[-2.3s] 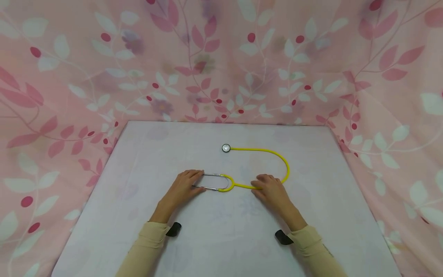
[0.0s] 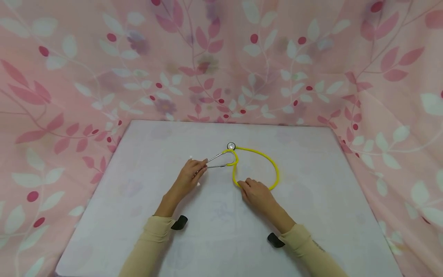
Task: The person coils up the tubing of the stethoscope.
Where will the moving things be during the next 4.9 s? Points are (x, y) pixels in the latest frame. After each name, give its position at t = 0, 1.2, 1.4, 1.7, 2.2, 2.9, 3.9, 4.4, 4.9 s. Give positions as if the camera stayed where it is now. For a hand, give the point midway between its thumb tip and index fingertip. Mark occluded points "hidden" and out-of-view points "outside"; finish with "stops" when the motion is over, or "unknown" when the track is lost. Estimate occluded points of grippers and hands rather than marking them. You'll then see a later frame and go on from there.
yellow stethoscope: (236, 162) (235, 181) (235, 180) (236, 183) (233, 172) (226, 164) (234, 176) (235, 176) (234, 180)
left hand: (205, 167) (221, 182) (221, 181) (222, 181) (216, 172) (207, 161) (221, 176) stops
right hand: (240, 187) (225, 176) (228, 173) (229, 174) (236, 173) (233, 188) (228, 164) (228, 166) (229, 170)

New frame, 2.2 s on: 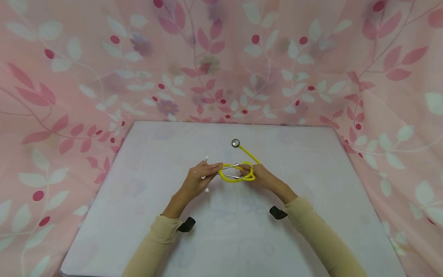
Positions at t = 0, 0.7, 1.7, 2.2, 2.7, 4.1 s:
yellow stethoscope: (235, 172) (228, 164) (236, 176) (236, 176) (236, 180) (228, 170)
left hand: (218, 172) (209, 161) (223, 176) (225, 175) (225, 178) (212, 168)
right hand: (238, 173) (235, 188) (230, 164) (230, 166) (231, 170) (241, 184)

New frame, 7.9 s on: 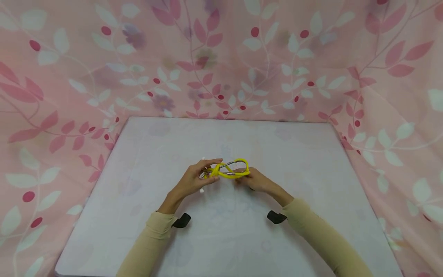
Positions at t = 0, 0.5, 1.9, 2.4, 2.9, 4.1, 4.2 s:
yellow stethoscope: (226, 169) (224, 170) (229, 178) (230, 178) (228, 179) (230, 182) (229, 183)
left hand: (218, 172) (220, 169) (223, 179) (225, 179) (225, 177) (226, 181) (226, 182)
right hand: (232, 179) (227, 192) (236, 173) (237, 174) (235, 180) (237, 185) (237, 186)

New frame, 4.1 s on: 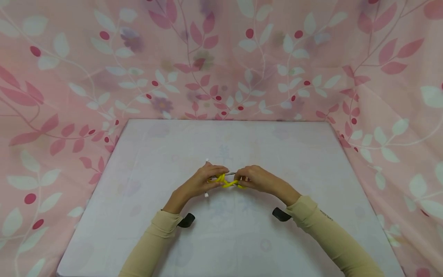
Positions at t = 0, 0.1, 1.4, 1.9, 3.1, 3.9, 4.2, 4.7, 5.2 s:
yellow stethoscope: (228, 181) (227, 182) (226, 175) (223, 172) (226, 179) stops
left hand: (224, 181) (224, 181) (220, 172) (218, 170) (221, 178) (219, 180) stops
right hand: (235, 184) (235, 186) (242, 200) (239, 194) (236, 177) (235, 179) (234, 178) (234, 179) (234, 183)

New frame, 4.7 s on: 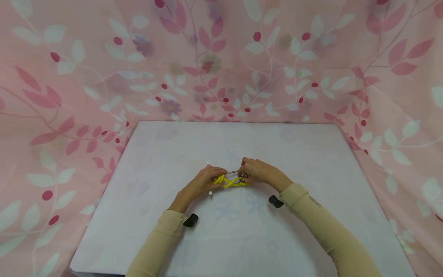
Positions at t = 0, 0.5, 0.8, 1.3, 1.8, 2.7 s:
yellow stethoscope: (230, 181) (230, 181) (230, 180) (236, 176) (239, 169) (238, 170)
left hand: (224, 181) (223, 180) (224, 180) (229, 175) (232, 166) (229, 167)
right hand: (241, 180) (241, 184) (242, 185) (247, 181) (250, 173) (249, 174)

